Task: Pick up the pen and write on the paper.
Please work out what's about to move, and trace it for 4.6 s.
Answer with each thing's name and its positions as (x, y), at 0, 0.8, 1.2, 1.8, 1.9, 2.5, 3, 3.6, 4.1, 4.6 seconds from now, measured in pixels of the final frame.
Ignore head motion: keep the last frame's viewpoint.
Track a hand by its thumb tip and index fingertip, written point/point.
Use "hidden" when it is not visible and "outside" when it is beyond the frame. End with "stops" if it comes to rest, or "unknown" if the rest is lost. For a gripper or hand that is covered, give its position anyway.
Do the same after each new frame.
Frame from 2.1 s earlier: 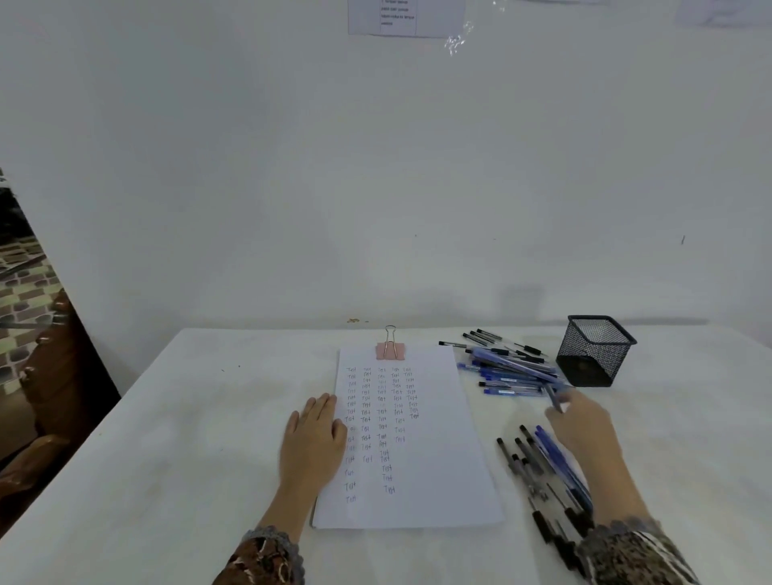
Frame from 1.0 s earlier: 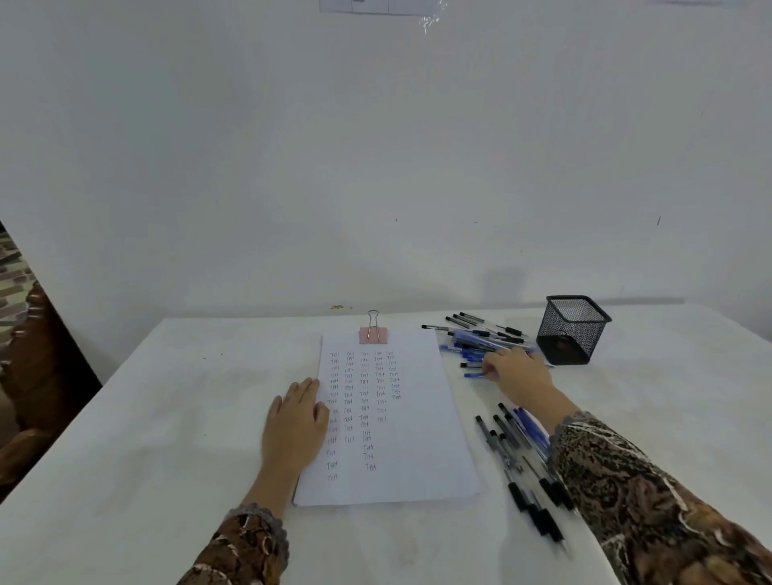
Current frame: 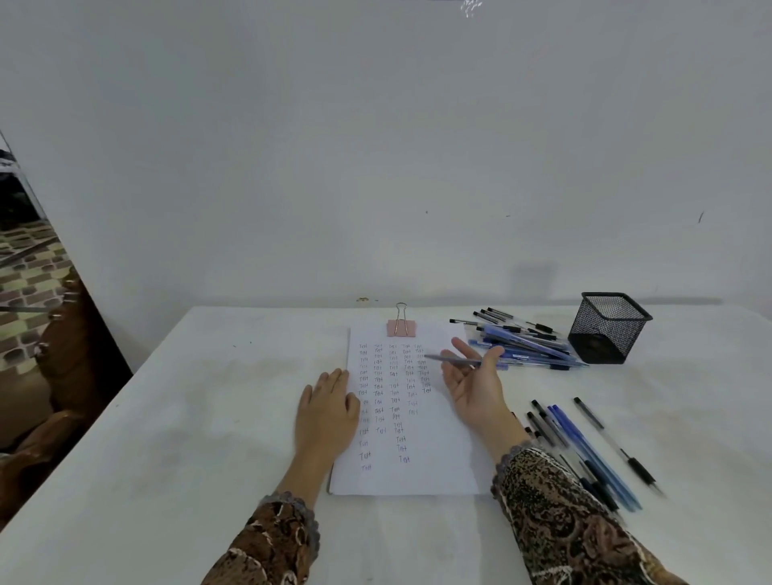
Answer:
translucent blue pen: (467, 362) (460, 369) (463, 369) (465, 369) (468, 371) (463, 376) (485, 364) (596, 427) hidden hidden
clear pen with black grip: (537, 364) (537, 364) (537, 364) (537, 364) (537, 364) (537, 364) (537, 364) (537, 364) (523, 364) (518, 317)
right hand: (493, 344)/(453, 343) (437, 382)/(460, 374) (441, 381)/(463, 375) (445, 380)/(466, 375) (445, 381)/(468, 377) (481, 355)/(468, 360) (481, 346)/(469, 347) (568, 415)/(581, 423) (506, 359)/(498, 353) (562, 285)/(522, 298)

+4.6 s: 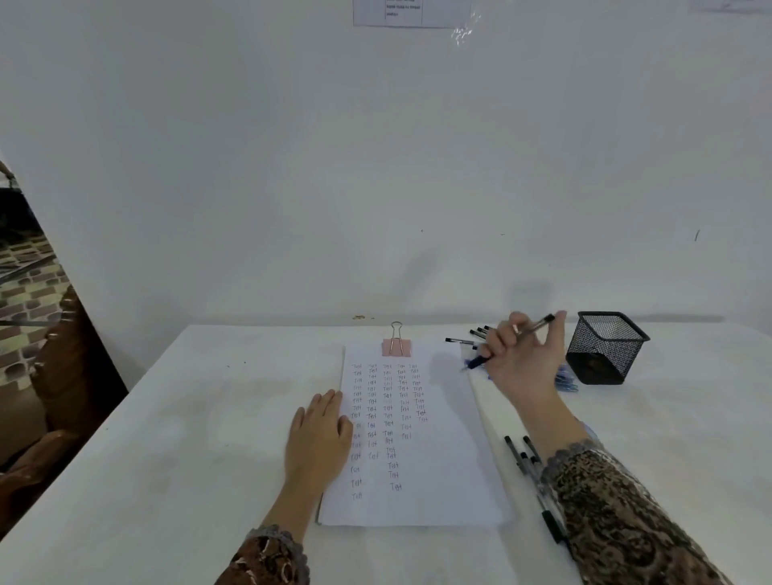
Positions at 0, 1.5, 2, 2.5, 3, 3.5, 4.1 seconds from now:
clear pen with black grip: (510, 341) (458, 392) (451, 394) (449, 394) (453, 397) (453, 405) (600, 425)
right hand: (554, 308)/(514, 321) (432, 410)/(450, 407) (429, 411)/(447, 407) (428, 411)/(447, 406) (435, 409)/(451, 409) (474, 380)/(460, 378) (594, 420)/(591, 418)

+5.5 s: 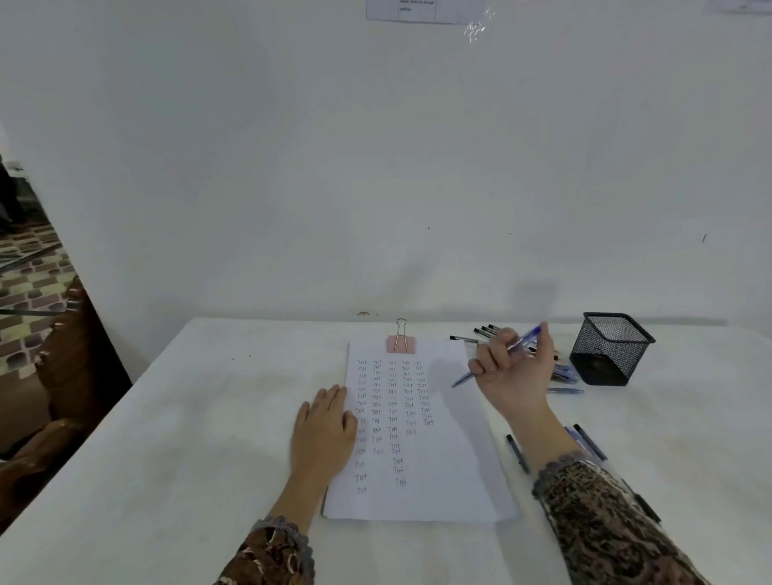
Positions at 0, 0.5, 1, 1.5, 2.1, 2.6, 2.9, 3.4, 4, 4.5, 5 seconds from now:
translucent blue pen: (497, 356) (467, 386) (480, 400) (463, 400) (465, 400) (467, 401) (484, 392) (474, 408) (489, 396) (604, 462) (610, 465)
right hand: (538, 321)/(506, 339) (494, 371)/(455, 361) (446, 402)/(467, 402) (435, 414)/(457, 410) (439, 413)/(462, 410) (442, 412)/(465, 411) (468, 371)/(477, 398) (496, 384)/(480, 386) (502, 369)/(487, 361) (603, 448)/(596, 450) (513, 394)/(503, 379)

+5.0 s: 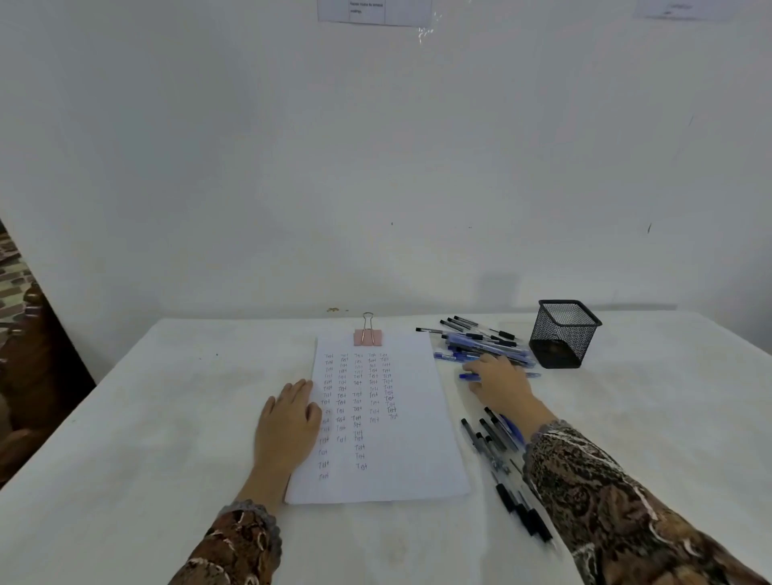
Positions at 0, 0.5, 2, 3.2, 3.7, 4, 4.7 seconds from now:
translucent blue pen: (498, 376) (439, 361) (425, 390) (429, 389) (446, 386) (435, 396) (434, 403)
right hand: (474, 379)/(465, 366) (445, 315)/(442, 318) (400, 409)/(418, 403) (406, 407)/(422, 403) (466, 364)/(438, 374) (445, 367)/(440, 370) (438, 374)/(436, 388)

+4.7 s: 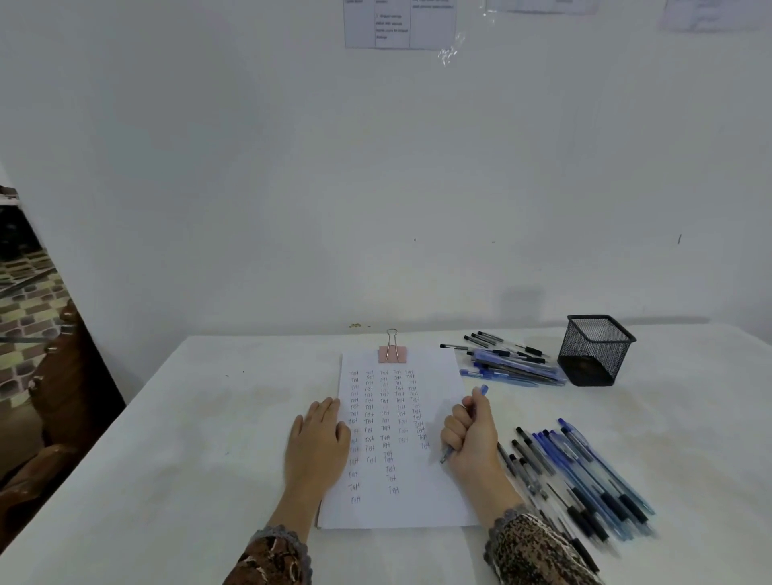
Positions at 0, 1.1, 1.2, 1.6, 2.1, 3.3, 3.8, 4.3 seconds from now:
translucent blue pen: (464, 423) (558, 447) (559, 451) hidden hidden hidden hidden hidden
dark brown click pen: hidden hidden hidden hidden (512, 361) (468, 417) stops
right hand: (468, 393)/(467, 407) (555, 444)/(553, 435) (554, 450)/(553, 437) (515, 381)/(506, 362) (505, 362)/(498, 348) (515, 398)/(486, 423) (512, 396)/(485, 428) (484, 373)/(468, 389)

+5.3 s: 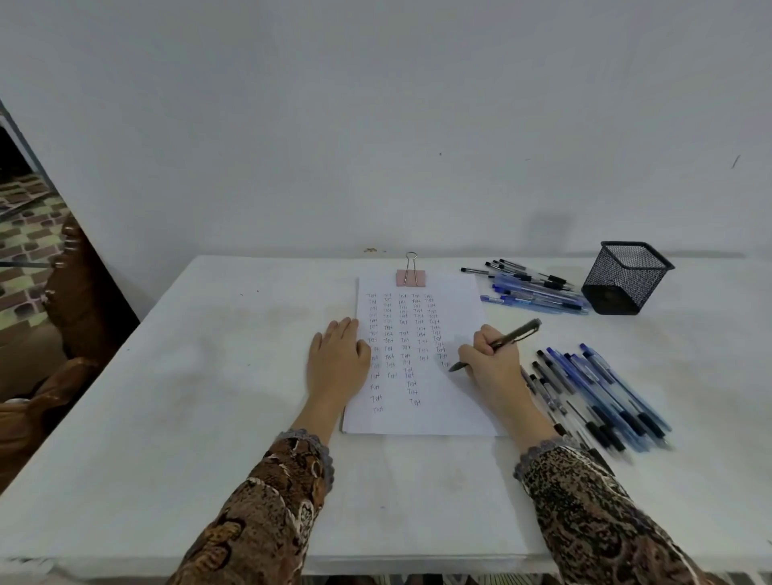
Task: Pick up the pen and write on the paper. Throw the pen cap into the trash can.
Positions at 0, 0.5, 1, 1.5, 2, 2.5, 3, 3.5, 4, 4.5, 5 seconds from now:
dark brown click pen: (496, 345) (492, 348) (496, 347) (498, 345) (517, 344) (493, 343) (487, 345) (497, 355) outside outside outside
left hand: (358, 337)/(352, 314) (358, 338)/(352, 315) (358, 339)/(353, 316) (357, 338)/(352, 315) (357, 338)/(352, 314) (358, 338)/(352, 314) (358, 334)/(359, 312) (397, 362)/(396, 334) outside/(640, 561) outside outside
right hand: (462, 357)/(489, 351) (462, 360)/(486, 356) (464, 359)/(488, 355) (468, 356)/(492, 353) (484, 332)/(507, 350) (503, 323)/(497, 321) (491, 323)/(485, 321) (488, 335)/(479, 326) outside outside outside

